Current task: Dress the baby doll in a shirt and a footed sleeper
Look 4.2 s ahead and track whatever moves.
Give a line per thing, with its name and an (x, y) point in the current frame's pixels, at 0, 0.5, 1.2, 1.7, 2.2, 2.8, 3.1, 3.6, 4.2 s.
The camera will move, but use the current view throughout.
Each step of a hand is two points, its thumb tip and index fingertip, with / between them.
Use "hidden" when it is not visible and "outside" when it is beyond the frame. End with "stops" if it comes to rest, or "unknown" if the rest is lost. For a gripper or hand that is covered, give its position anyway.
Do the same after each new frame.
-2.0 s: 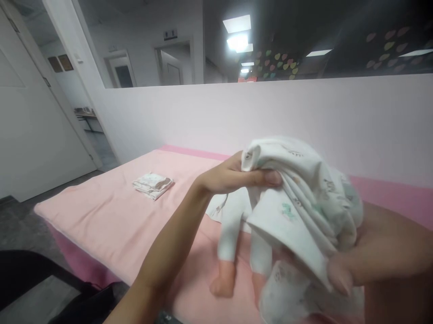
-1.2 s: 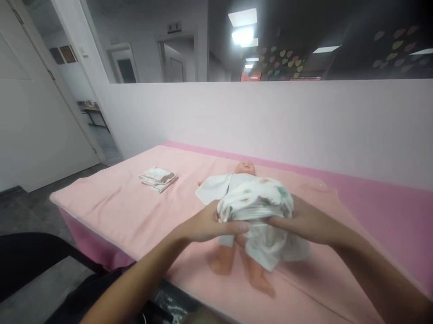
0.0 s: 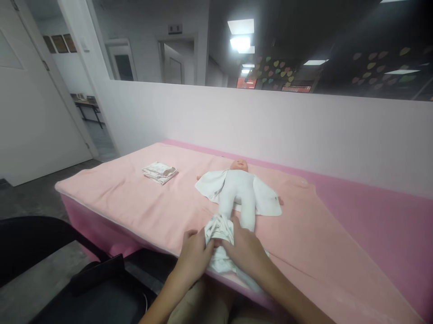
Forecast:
white patterned baby pants: (221, 239) (222, 237) (240, 223) (245, 225) (242, 223) (241, 220) (241, 220) (243, 222) (246, 223)
left hand: (212, 238)/(218, 241) (214, 235)/(218, 230) (212, 220)/(219, 199) (254, 209)/(250, 208) unknown
right hand: (227, 239)/(227, 222) (224, 240)/(227, 214) (252, 207)/(255, 211) (259, 215)/(255, 216) (256, 213)/(246, 214) (252, 214)/(241, 209) (257, 207)/(244, 209) (256, 222)/(242, 215) (257, 220)/(243, 212)

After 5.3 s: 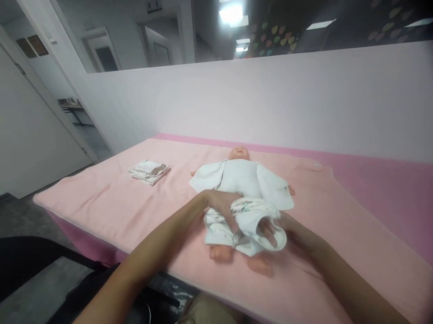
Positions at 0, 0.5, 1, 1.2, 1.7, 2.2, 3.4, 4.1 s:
white patterned baby pants: (244, 225) (246, 225) (243, 222) (241, 223) (249, 272) (256, 267) (242, 230) (236, 227)
left hand: (231, 237)/(246, 226) (241, 222)/(253, 214) (241, 231)/(250, 221) (244, 229)/(250, 220) (244, 266)/(250, 243) (249, 269)/(250, 239) (238, 235)/(244, 217) (223, 196)/(214, 201)

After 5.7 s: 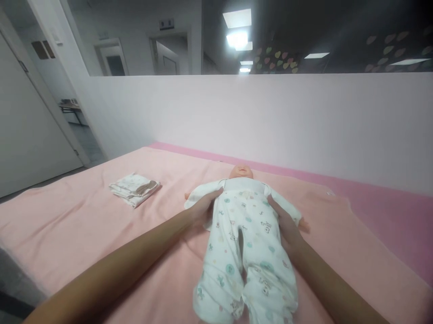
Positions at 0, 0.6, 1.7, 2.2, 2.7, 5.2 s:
white patterned baby pants: (244, 241) (241, 245) (243, 236) (240, 238) (239, 232) (238, 227)
baby doll: (242, 196) (240, 198) (243, 198) (242, 197) (241, 195) (239, 188)
left hand: (225, 189)/(231, 198) (222, 193)/(219, 199) (228, 185)/(230, 192) (229, 185)/(227, 194) (230, 174)/(227, 180) (218, 187)/(225, 185)

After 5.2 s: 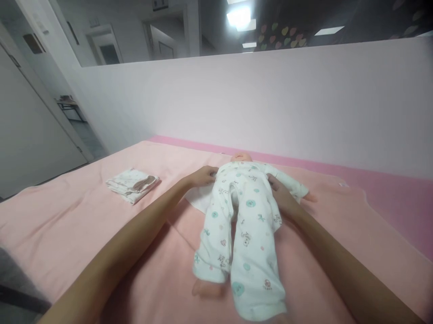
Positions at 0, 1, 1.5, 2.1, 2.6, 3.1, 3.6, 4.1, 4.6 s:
white patterned baby pants: (241, 221) (248, 226) (256, 226) (254, 225) (253, 225) (252, 225) (252, 230) (252, 230) (252, 235)
baby doll: (242, 181) (244, 184) (248, 183) (248, 186) stops
left hand: (219, 181)/(227, 178) (228, 190)/(226, 182) (231, 188)/(224, 180) (229, 188)/(228, 179) (224, 190)/(231, 178) (230, 175)/(230, 177) (222, 171)/(227, 169) (209, 302)/(210, 287) (213, 307)/(209, 315)
right hand: (258, 185)/(258, 181) (256, 188)/(260, 181) (263, 184)/(266, 182) (269, 181)/(267, 177) (267, 189)/(267, 183) (266, 178)/(266, 178) (276, 176)/(274, 172) (278, 318)/(265, 316) (265, 323)/outside

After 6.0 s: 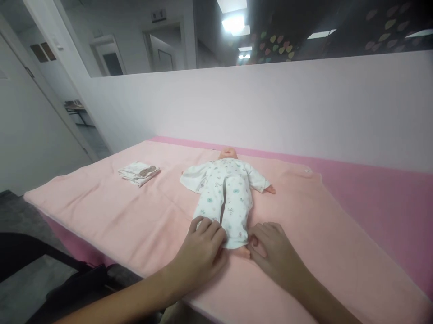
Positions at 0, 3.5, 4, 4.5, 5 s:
white patterned baby pants: (225, 202) (217, 215) stops
white patterned baby shirt: (201, 176) (221, 170) (219, 170) (219, 170) (222, 172)
left hand: (221, 251)/(223, 248) (207, 198)/(206, 198) (205, 197)/(204, 197) (203, 196)/(201, 198) (186, 183)/(179, 183)

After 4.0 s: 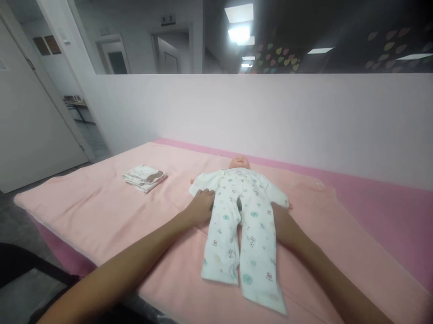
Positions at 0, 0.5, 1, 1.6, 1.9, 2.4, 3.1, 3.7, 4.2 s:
left hand: (220, 208)/(217, 208) (217, 206)/(215, 208) (198, 191)/(189, 190) (198, 186)/(193, 185) (198, 181)/(192, 182) (232, 171)/(230, 164) (233, 202)/(229, 191) (213, 205)/(212, 199) (218, 197)/(213, 201)
right hand: (262, 218)/(261, 219) (266, 218)/(267, 223) (278, 208)/(288, 213) (295, 202)/(299, 210) (287, 202)/(289, 204) (258, 179)/(260, 174) (257, 189)/(257, 191) (237, 187)/(249, 194) (242, 198)/(255, 201)

